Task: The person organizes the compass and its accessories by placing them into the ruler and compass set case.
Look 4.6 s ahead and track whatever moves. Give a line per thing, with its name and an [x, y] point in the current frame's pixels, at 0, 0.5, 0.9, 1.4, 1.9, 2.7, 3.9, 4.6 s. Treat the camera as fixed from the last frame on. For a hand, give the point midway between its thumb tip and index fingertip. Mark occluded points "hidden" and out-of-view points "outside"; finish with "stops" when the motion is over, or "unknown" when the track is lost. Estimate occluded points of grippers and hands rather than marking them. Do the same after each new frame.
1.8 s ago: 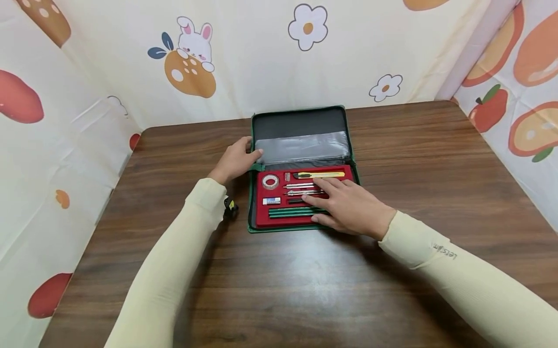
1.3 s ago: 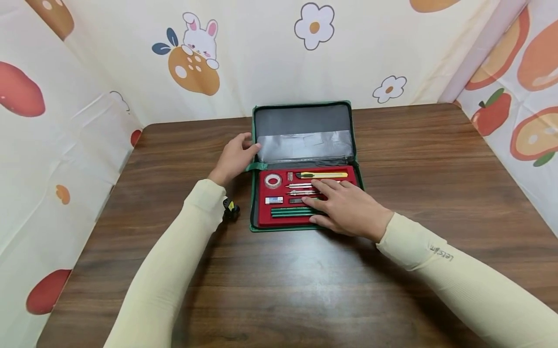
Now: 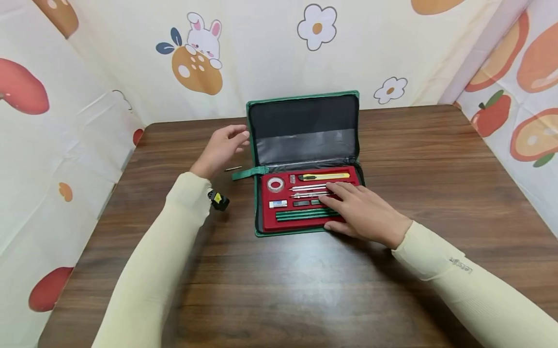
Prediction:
small metal compass accessory: [233, 168] [233, 168] [239, 167] [241, 168] hidden hidden hidden [346, 200]
left hand: [246, 128] [249, 140] [234, 167] [232, 169] [260, 172] [336, 197] [348, 194] [267, 141]
right hand: [323, 215] [324, 215] [324, 215] [332, 209] [350, 206] [360, 205] unknown

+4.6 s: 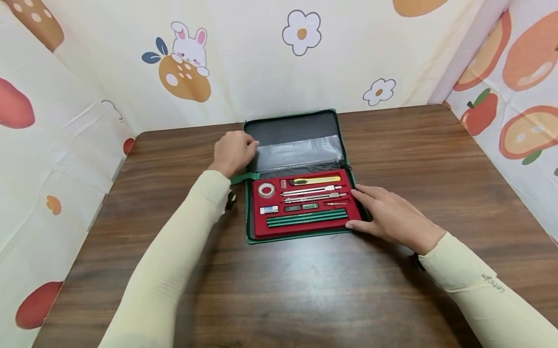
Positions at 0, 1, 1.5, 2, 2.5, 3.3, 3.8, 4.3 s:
green zippered compass set case: [297, 176] [297, 173] [301, 186] [308, 197] [306, 200] stops
left hand: [256, 146] [229, 120] [237, 147] [275, 208] [293, 223] stops
right hand: [351, 210] [351, 211] [351, 208] [359, 208] [360, 170] [355, 165] [367, 173] [372, 189]

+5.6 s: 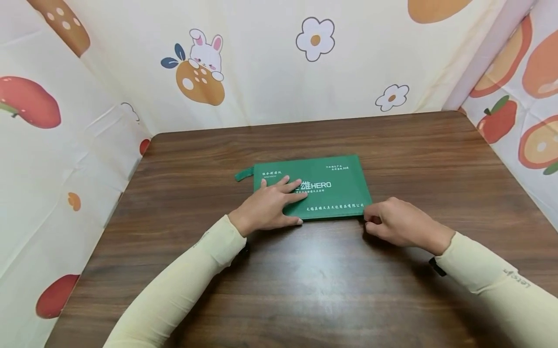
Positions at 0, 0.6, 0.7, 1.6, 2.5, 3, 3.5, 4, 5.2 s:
left hand: [305, 209] [306, 209] [305, 209] [338, 220] [329, 223] [320, 223] [294, 223] [269, 221] [260, 214]
right hand: [373, 228] [327, 232] [327, 229] [347, 208] [348, 210] [352, 210] [359, 211] [363, 208] [319, 206]

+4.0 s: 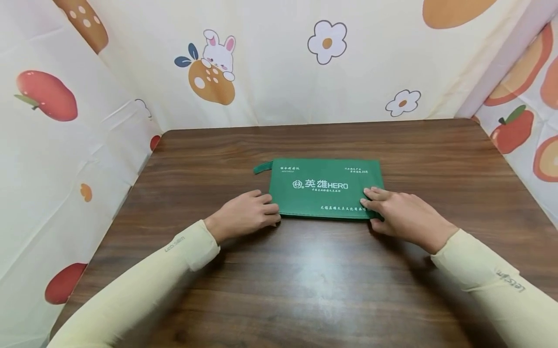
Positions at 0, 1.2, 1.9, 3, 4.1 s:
left hand: [274, 221] [265, 214] [260, 217] [260, 192] [276, 182]
right hand: [369, 213] [324, 209] [325, 211] [326, 212] [336, 211]

